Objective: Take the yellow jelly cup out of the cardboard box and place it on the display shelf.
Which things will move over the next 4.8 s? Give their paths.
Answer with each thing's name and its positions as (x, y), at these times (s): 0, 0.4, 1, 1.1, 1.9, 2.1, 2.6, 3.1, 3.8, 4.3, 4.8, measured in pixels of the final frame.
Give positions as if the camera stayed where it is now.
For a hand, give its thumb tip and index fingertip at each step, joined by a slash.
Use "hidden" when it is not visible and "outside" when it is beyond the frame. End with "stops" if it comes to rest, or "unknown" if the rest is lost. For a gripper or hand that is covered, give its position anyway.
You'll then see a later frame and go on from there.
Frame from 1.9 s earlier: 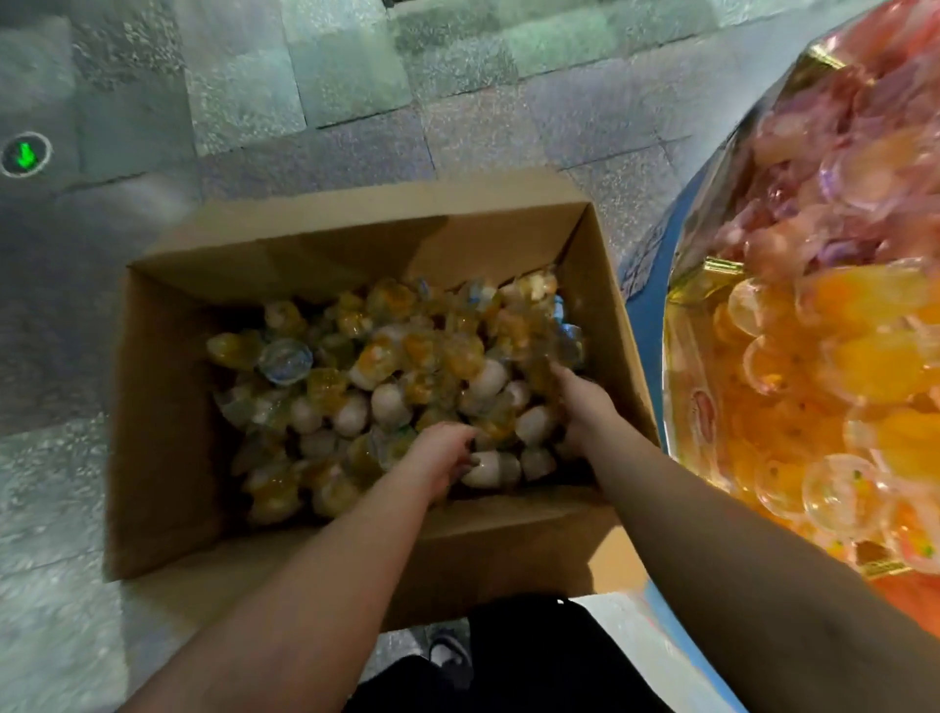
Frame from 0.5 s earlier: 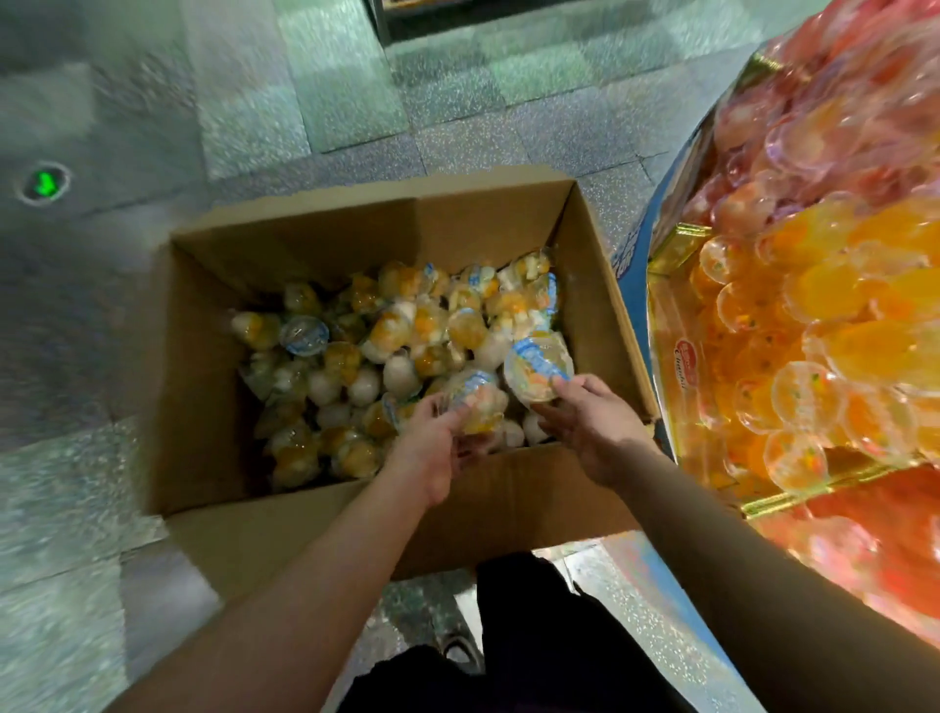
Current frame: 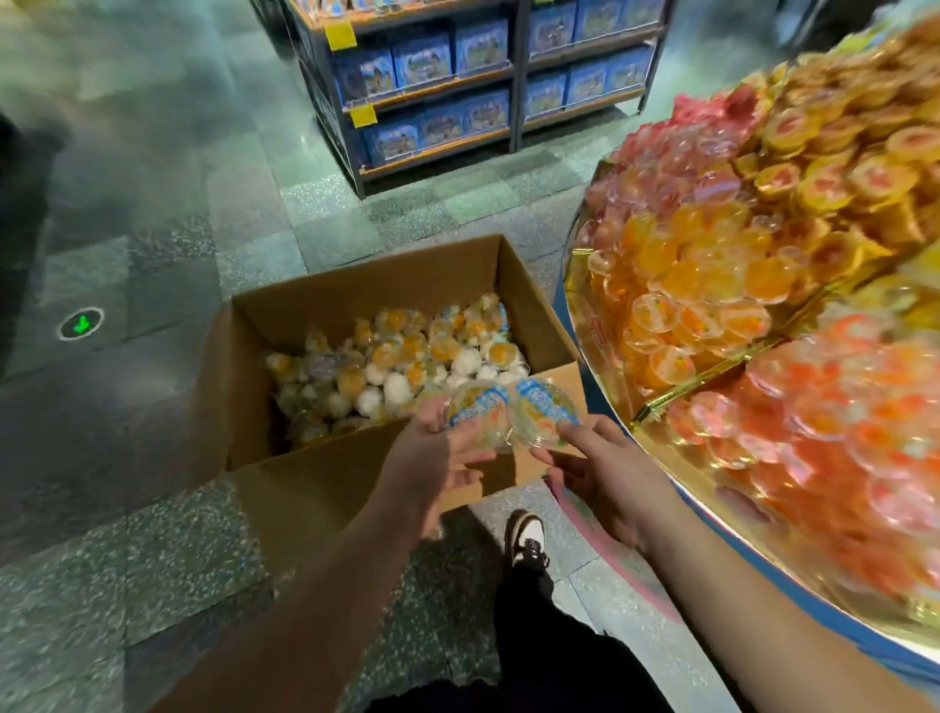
yellow jelly cup with blue label: (477, 413) (698, 463) outside outside outside outside outside outside outside outside hidden
yellow jelly cup with blue label: (543, 409) (799, 489) outside outside outside outside outside outside outside outside hidden
left hand: (481, 418)/(474, 398) (717, 475)/(708, 433) outside outside outside outside outside outside outside (854, 565)/(807, 516) (421, 457)/(414, 437)
right hand: (553, 423)/(565, 432) (816, 507)/(810, 494) outside outside outside outside outside outside outside outside (535, 460)/(539, 460)

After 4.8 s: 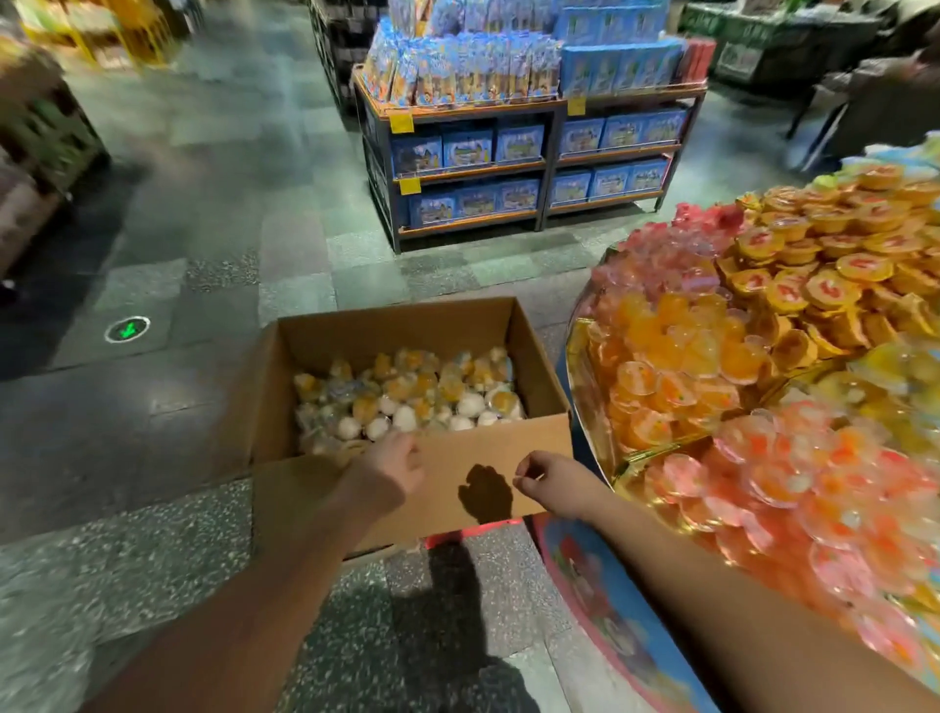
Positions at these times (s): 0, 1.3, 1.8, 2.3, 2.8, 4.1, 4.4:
yellow jelly cup with blue label: hidden (450, 370) (458, 367) (456, 359) (582, 425) outside outside
yellow jelly cup with blue label: hidden (498, 383) (501, 386) (498, 365) (642, 451) outside outside
left hand: (421, 464)/(417, 449) (458, 374)/(452, 395) (466, 371)/(453, 381) (466, 385)/(464, 366) (589, 487)/(585, 420) outside outside
right hand: (516, 480)/(520, 481) (490, 390)/(504, 389) (499, 386)/(516, 400) (501, 380)/(500, 372) (630, 468)/(634, 440) outside outside

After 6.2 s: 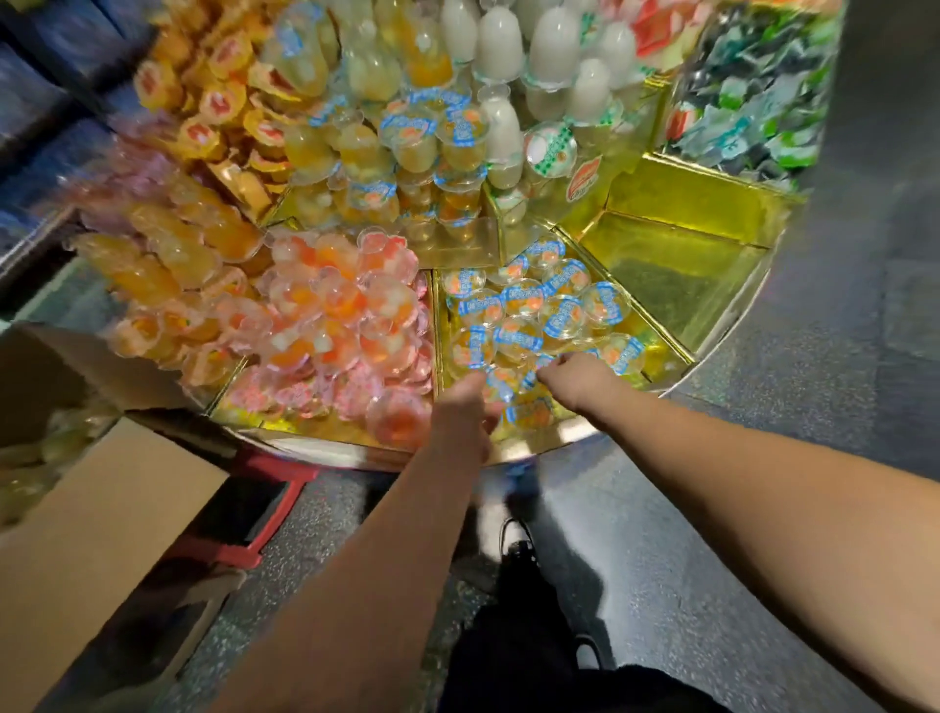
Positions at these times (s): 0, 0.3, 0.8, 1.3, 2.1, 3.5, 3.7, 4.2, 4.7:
yellow jelly cup with blue label: hidden hidden hidden hidden hidden outside outside outside (262, 516)
yellow jelly cup with blue label: hidden hidden hidden hidden hidden outside outside outside (369, 510)
left hand: (486, 380)/(490, 384) (370, 411)/(383, 409) outside outside outside outside outside outside (270, 528)/(244, 454)
right hand: (541, 371)/(546, 382) (465, 388)/(483, 412) outside outside (36, 454)/(49, 440) outside outside outside (364, 513)/(361, 501)

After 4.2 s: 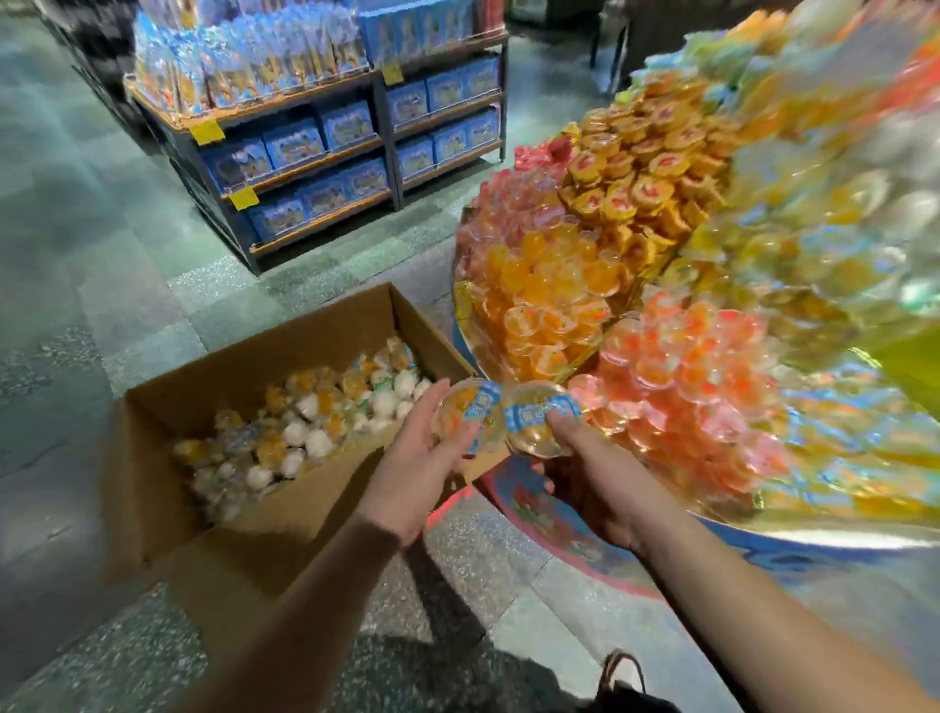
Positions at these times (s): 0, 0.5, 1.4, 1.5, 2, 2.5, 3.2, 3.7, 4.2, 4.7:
yellow jelly cup with blue label: (470, 415) (824, 474) outside outside (908, 467) (902, 468) (915, 466) hidden hidden hidden
yellow jelly cup with blue label: (540, 419) (906, 503) outside outside outside outside outside hidden hidden hidden
left hand: (472, 429)/(458, 381) (832, 485)/(818, 425) outside outside (917, 470)/(897, 468) (921, 469)/(875, 464) (931, 479)/(887, 480) (927, 402)/(904, 390) (519, 395)/(509, 394) (313, 438)/(310, 444)
right hand: (544, 415)/(523, 425) (912, 502)/(886, 495) outside outside outside outside outside outside (619, 372)/(634, 386) (414, 404)/(423, 406)

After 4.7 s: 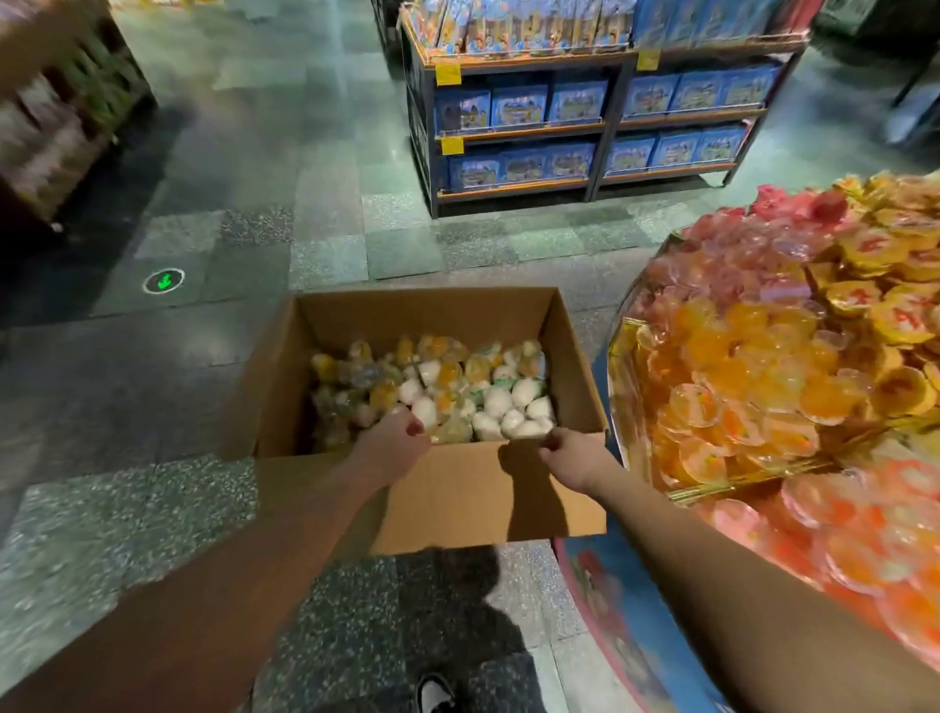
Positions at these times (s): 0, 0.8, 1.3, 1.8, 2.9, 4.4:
yellow jelly cup with blue label: hidden hidden hidden (453, 366) (727, 508) outside
yellow jelly cup with blue label: hidden (530, 354) (531, 360) (521, 358) (813, 571) outside
left hand: (427, 433)/(422, 436) (450, 370)/(438, 365) (457, 365)/(457, 355) (450, 356)/(456, 356) (699, 481)/(731, 495) outside
right hand: (538, 449)/(544, 452) (520, 367)/(517, 387) (532, 361)/(525, 370) (524, 363)/(523, 365) (817, 590)/(801, 584) outside

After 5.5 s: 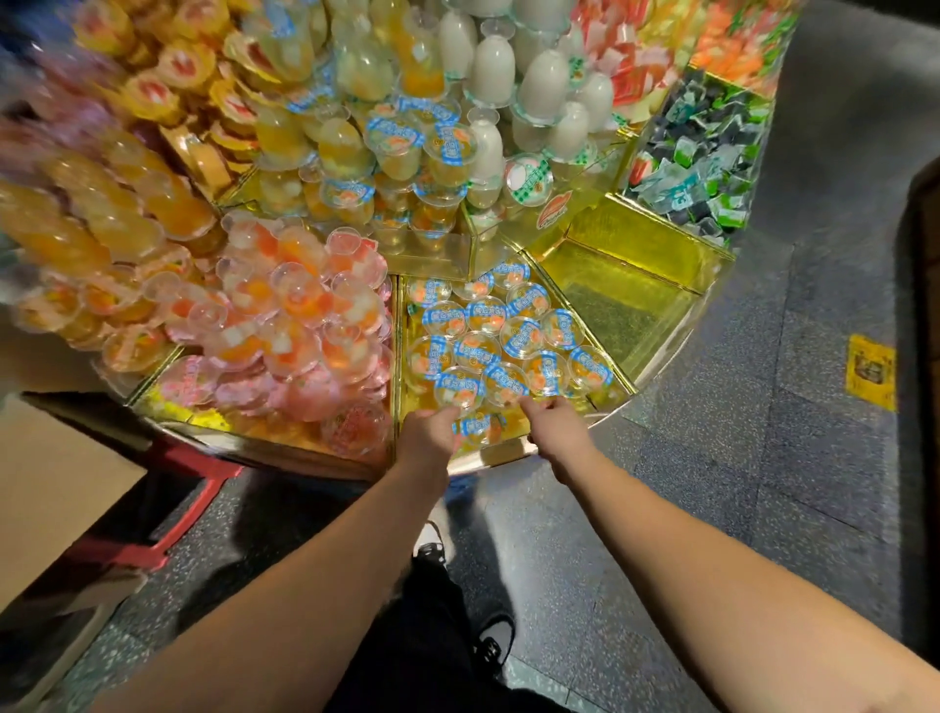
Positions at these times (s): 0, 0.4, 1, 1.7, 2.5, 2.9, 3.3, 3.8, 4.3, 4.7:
yellow jelly cup with blue label: hidden hidden hidden outside outside outside outside outside outside (94, 443)
yellow jelly cup with blue label: outside outside outside outside outside outside outside outside outside (194, 439)
left hand: (460, 411)/(456, 418) (242, 388)/(245, 379) outside outside outside outside outside outside outside (78, 456)/(90, 410)
right hand: (521, 394)/(535, 412) (355, 366)/(367, 385) outside outside outside outside outside outside outside (183, 446)/(212, 410)

